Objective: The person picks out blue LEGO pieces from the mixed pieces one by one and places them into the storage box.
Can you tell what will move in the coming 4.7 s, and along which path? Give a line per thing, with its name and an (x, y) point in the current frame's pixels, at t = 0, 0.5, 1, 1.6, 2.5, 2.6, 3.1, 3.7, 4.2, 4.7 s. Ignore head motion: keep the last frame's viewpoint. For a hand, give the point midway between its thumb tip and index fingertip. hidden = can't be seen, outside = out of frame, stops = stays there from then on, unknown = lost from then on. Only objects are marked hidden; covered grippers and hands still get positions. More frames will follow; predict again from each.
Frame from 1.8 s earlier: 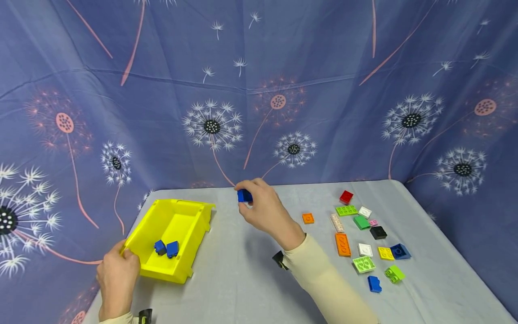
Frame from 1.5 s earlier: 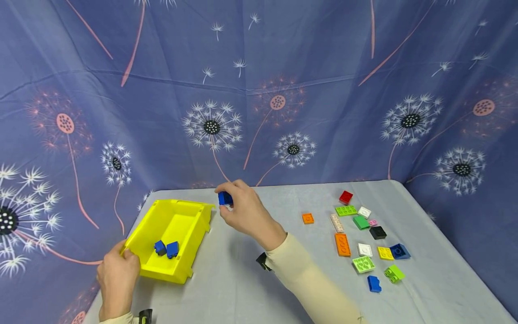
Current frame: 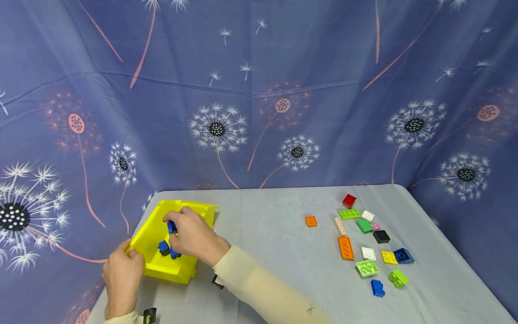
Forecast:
right hand: (169, 231) (167, 237) (169, 239) (170, 237) (184, 225) (186, 224) (203, 218) (233, 208) (262, 203) (292, 203)

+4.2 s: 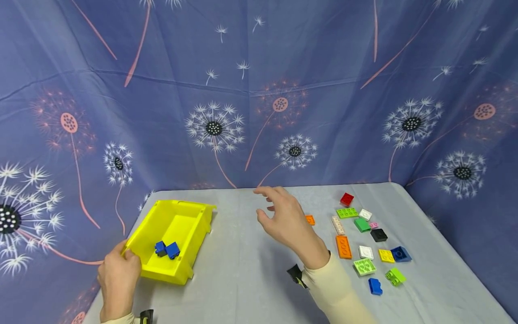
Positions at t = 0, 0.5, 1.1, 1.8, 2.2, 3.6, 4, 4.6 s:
right hand: (259, 203) (290, 203) (325, 210) (365, 221) (388, 227) (402, 255) (402, 257) (406, 256)

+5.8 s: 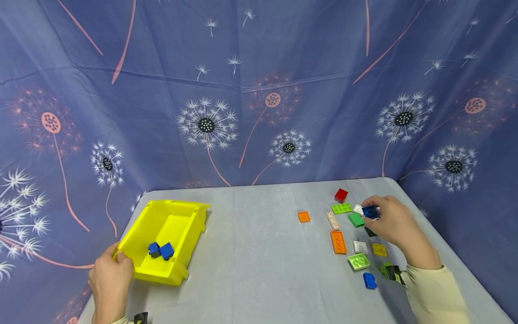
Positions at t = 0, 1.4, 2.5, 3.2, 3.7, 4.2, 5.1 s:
dark blue sloped LEGO brick: (371, 212) (295, 195) (238, 201) (209, 204) (197, 208) (187, 211) (178, 214)
right hand: (371, 217) (293, 198) (234, 203) (206, 207) (195, 210) (184, 213) (174, 218)

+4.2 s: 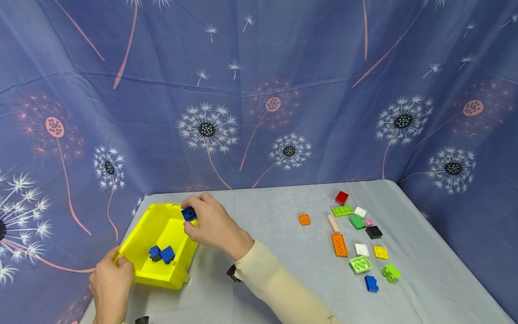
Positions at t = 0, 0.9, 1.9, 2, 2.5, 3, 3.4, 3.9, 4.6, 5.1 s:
dark blue sloped LEGO brick: (189, 214) (180, 218) (170, 230) (170, 231) (164, 235) (159, 240) (158, 240) (158, 242) (152, 268) (152, 268)
right hand: (186, 216) (176, 221) (167, 235) (165, 236) (161, 241) (157, 245) (155, 246) (156, 247) stops

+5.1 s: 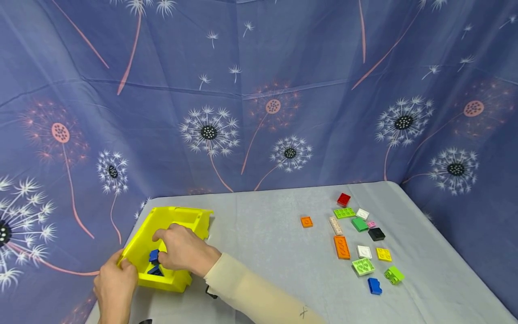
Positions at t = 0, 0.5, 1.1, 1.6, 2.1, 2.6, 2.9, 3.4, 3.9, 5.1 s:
right hand: (157, 252) (158, 246) (164, 237) (184, 227) (208, 222) (243, 219) (266, 224) (305, 236) (346, 254) (369, 288)

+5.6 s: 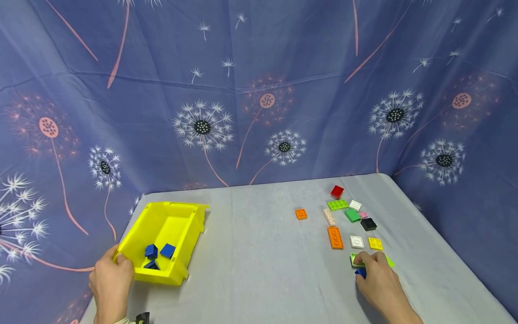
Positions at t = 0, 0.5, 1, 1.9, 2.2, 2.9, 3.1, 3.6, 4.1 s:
narrow blue LEGO brick: (361, 273) (362, 271) (363, 266) (361, 246) (358, 240) (340, 224) (335, 221) (318, 213) (297, 206)
right hand: (363, 276) (364, 274) (366, 270) (364, 250) (360, 242) (344, 226) (339, 222) (322, 215) (299, 209)

